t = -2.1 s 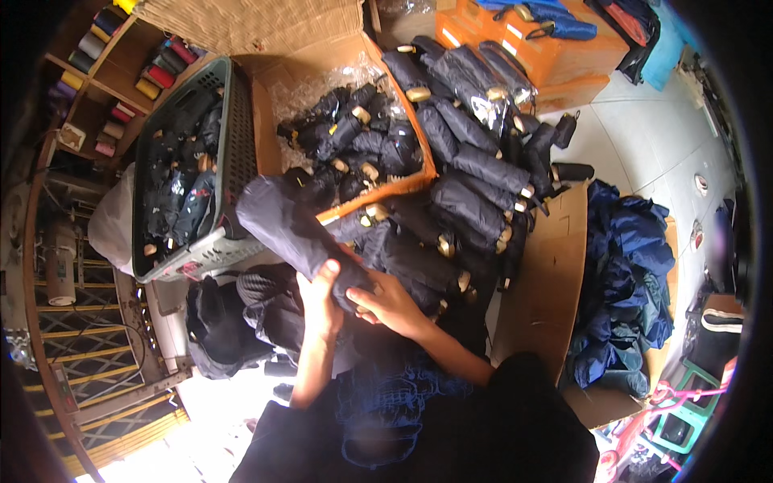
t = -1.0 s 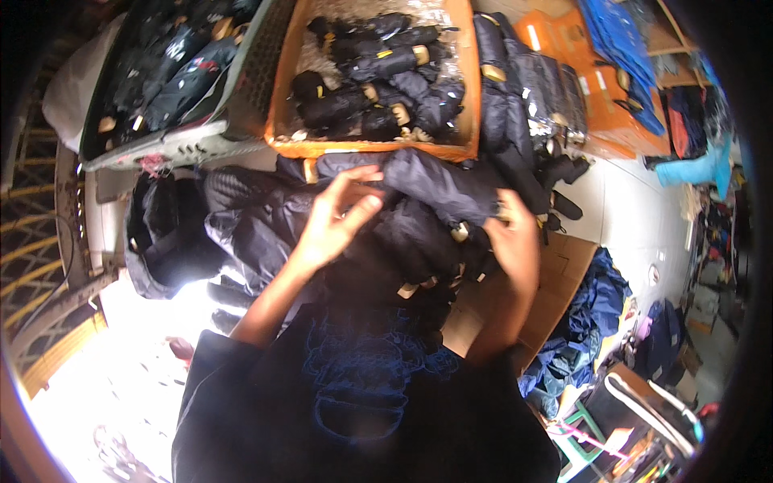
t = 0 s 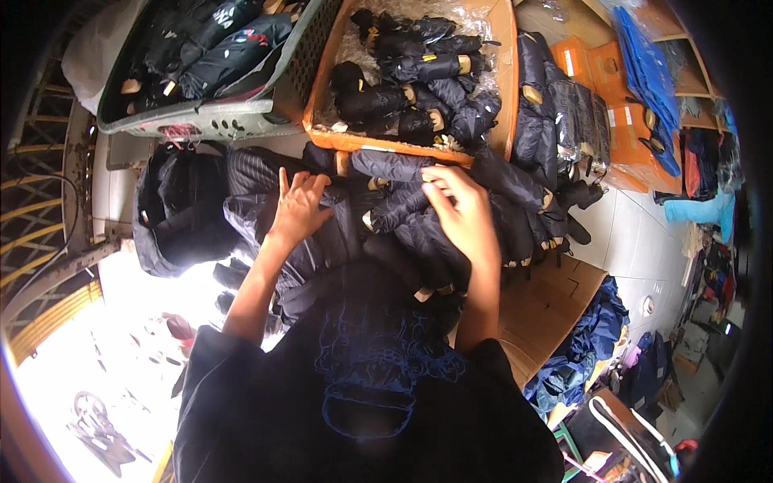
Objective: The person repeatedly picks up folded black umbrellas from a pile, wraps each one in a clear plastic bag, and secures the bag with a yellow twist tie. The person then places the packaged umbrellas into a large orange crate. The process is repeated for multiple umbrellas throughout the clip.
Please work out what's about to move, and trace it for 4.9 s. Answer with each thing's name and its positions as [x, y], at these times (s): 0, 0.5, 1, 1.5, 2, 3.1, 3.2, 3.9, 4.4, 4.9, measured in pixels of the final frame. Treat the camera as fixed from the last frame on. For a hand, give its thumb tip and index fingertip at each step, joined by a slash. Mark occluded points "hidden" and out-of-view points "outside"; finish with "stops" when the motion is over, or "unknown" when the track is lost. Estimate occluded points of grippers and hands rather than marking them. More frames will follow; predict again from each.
black fabric umbrella sleeve: hidden [338, 197] [283, 176] [332, 168] [360, 160] [405, 149] [406, 153] [430, 162] [413, 163] [371, 181]
black folded umbrella with yellow tag: [417, 126] [418, 114] [422, 121] [479, 160] [445, 232] [450, 239] [452, 238] [435, 253] [436, 252] [436, 243]
left hand: [323, 207]/[327, 187] [309, 188]/[302, 178] [235, 165]/[243, 166] [279, 133]/[291, 127] [314, 107]/[326, 102] [399, 207]/[409, 187] [396, 201]/[405, 184] [419, 215]/[430, 203] [413, 220]/[425, 211] [399, 215]/[400, 209]
right hand: [427, 187]/[427, 173] [418, 126]/[407, 102] [417, 136]/[419, 123] [527, 195]/[468, 133] [485, 225]/[422, 200] [490, 223]/[421, 199] [492, 225]/[425, 201] [437, 243]/[447, 197] [435, 234]/[448, 204] [438, 225]/[453, 196]

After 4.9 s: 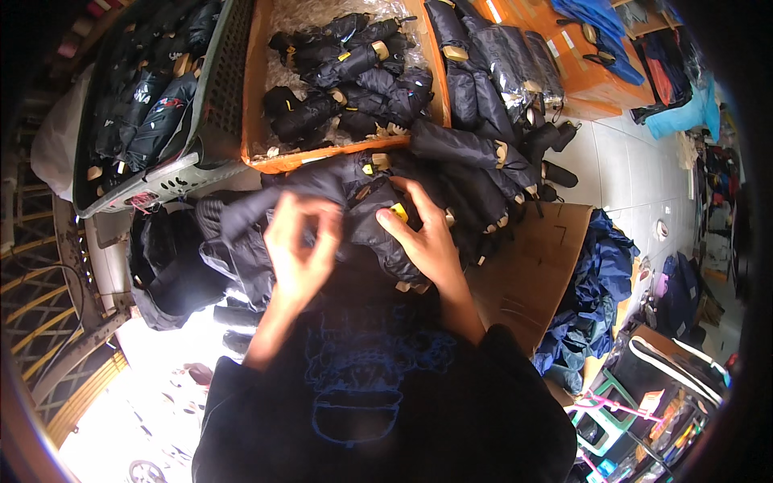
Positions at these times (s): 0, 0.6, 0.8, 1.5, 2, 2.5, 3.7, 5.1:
black fabric umbrella sleeve: [296, 193] [338, 180] [349, 187] [355, 199] [336, 180] [336, 177] [292, 213] [341, 204]
black folded umbrella with yellow tag: [389, 232] [378, 253] [382, 255] [369, 258] [371, 252] [368, 255] [334, 282] [348, 272]
left hand: [333, 215]/[331, 210] [338, 205]/[340, 194] [344, 209]/[346, 196] [348, 227]/[350, 211] [346, 240]/[347, 234] [340, 251]/[341, 232] [294, 267]/[295, 260] [332, 220]/[327, 209]
right hand: [379, 213]/[390, 181] [373, 258]/[363, 211] [379, 258]/[372, 212] [364, 267]/[370, 217] [360, 258]/[381, 241] [359, 247]/[368, 232] [339, 269]/[340, 232] [359, 259]/[336, 248]

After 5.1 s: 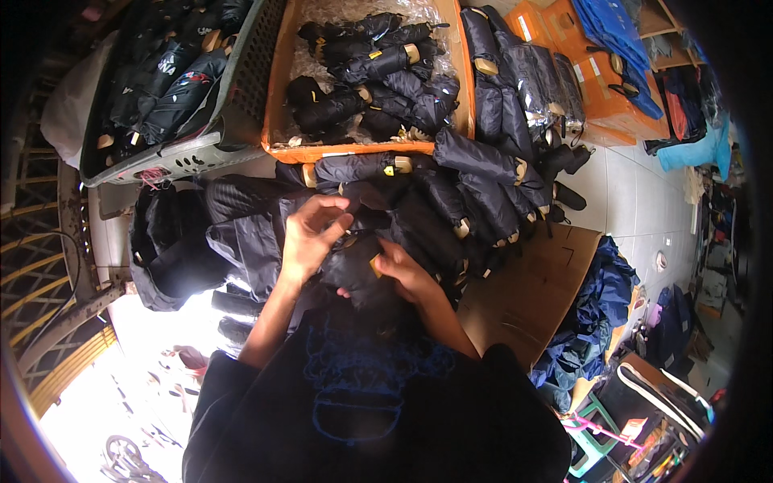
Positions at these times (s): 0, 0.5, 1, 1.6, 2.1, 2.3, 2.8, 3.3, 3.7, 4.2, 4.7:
black fabric umbrella sleeve: [360, 203] [326, 150] [337, 152] [343, 157] [342, 158] [345, 158] [345, 159] [339, 166] [349, 156] [354, 157] [344, 165]
black folded umbrella with yellow tag: [360, 272] [379, 240] [375, 240] [406, 218] [385, 239] [387, 245] [384, 243] [399, 235] [392, 230] [392, 244] [387, 241]
left hand: [349, 218]/[345, 205] [327, 178]/[332, 163] [333, 198]/[334, 180] [346, 200]/[339, 192] [350, 203]/[345, 190] [350, 204]/[343, 193] [341, 202]/[337, 197] [320, 205]/[320, 197] [351, 196]/[345, 187] [359, 205]/[355, 198] [358, 207]/[352, 202]
right hand: [373, 260]/[349, 246] [383, 237]/[374, 219] [381, 234]/[373, 226] [396, 217]/[424, 192] [373, 241]/[386, 199] [376, 253]/[378, 203] [378, 243]/[385, 201] [417, 227]/[412, 198] [374, 238]/[409, 209] [372, 256]/[393, 216] [368, 258]/[381, 212]

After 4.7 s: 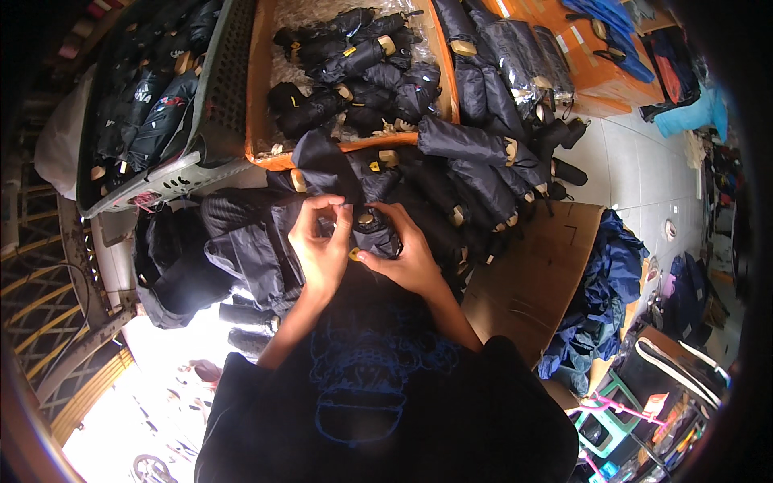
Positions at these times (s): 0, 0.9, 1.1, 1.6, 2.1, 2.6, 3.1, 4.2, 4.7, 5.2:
black fabric umbrella sleeve: [326, 167] [337, 166] [315, 175] [316, 187] [313, 205] [340, 196] [269, 223] [259, 206] hidden hidden
black folded umbrella with yellow tag: [374, 238] [390, 244] [383, 235] [376, 244] [347, 250] [360, 260] [347, 240] stops
bundle of plastic-wrapped black umbrellas: [530, 64] [530, 64] [530, 64] [530, 64] [530, 64] [530, 64] [530, 64] [507, 61] [520, 83] [515, 81]
left hand: [345, 207]/[338, 202] [338, 218]/[335, 212] [352, 226]/[350, 219] [359, 243]/[359, 239] [342, 249]/[332, 231] [348, 243]/[346, 234] [299, 251]/[297, 249] [342, 208]/[345, 204] [546, 56]/[490, 32] [529, 74]/[472, 45]
right hand: [361, 257]/[370, 209] [381, 251]/[381, 200] [372, 252]/[379, 205] [373, 254]/[382, 215] [342, 275]/[359, 234] [372, 241]/[378, 233] [386, 226]/[387, 215] [521, 51]/[545, 67] [539, 91]/[534, 86] [534, 98]/[529, 91]

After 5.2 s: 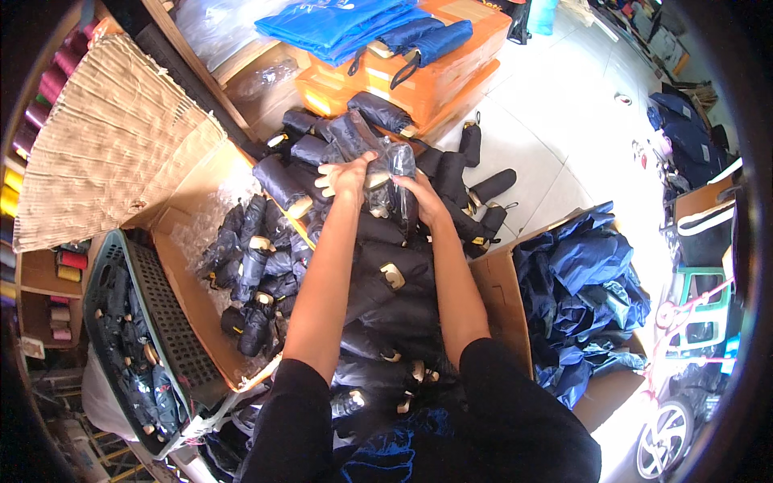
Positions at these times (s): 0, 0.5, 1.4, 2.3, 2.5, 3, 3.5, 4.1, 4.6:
bundle of plastic-wrapped black umbrellas: [377, 167] [377, 159] [301, 266] [306, 381] [272, 435] outside [325, 479] outside outside
left hand: [377, 156]/[319, 174] [368, 154]/[367, 155] [280, 287]/[303, 266] [317, 394]/[328, 368] [285, 445]/[286, 423] outside outside [298, 459]/[282, 454] [317, 429]/[313, 422]
right hand: [394, 178]/[393, 166] [389, 183]/[390, 162] [318, 335]/[331, 285] [348, 428]/[331, 400] [312, 459]/[285, 439] outside/[288, 478] [304, 472]/[292, 453] [348, 404]/[325, 382] [349, 390]/[337, 377]

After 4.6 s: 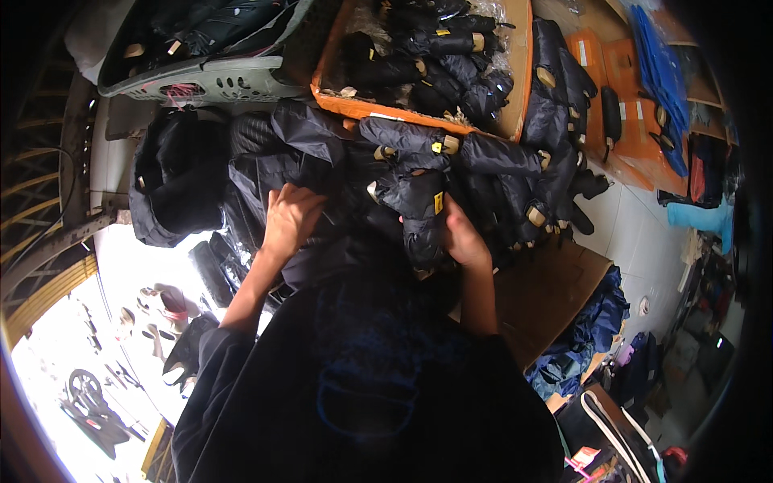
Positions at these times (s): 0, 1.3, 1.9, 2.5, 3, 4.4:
black fabric umbrella sleeve: [308, 130] [308, 130] [308, 130] [308, 130] [304, 122] [361, 170]
black folded umbrella with yellow tag: [419, 217] [458, 136] [457, 209] [478, 203] [418, 209] [374, 228]
left hand: [317, 210]/[322, 199] [389, 178]/[390, 155] [424, 205]/[445, 180] [385, 197]/[383, 184] [331, 154]/[326, 131] [356, 198]/[359, 187]
right hand: [445, 210]/[420, 187] [491, 152]/[480, 118] [473, 202]/[459, 176] [521, 202]/[464, 176] [453, 194]/[399, 193] [374, 270]/[397, 192]

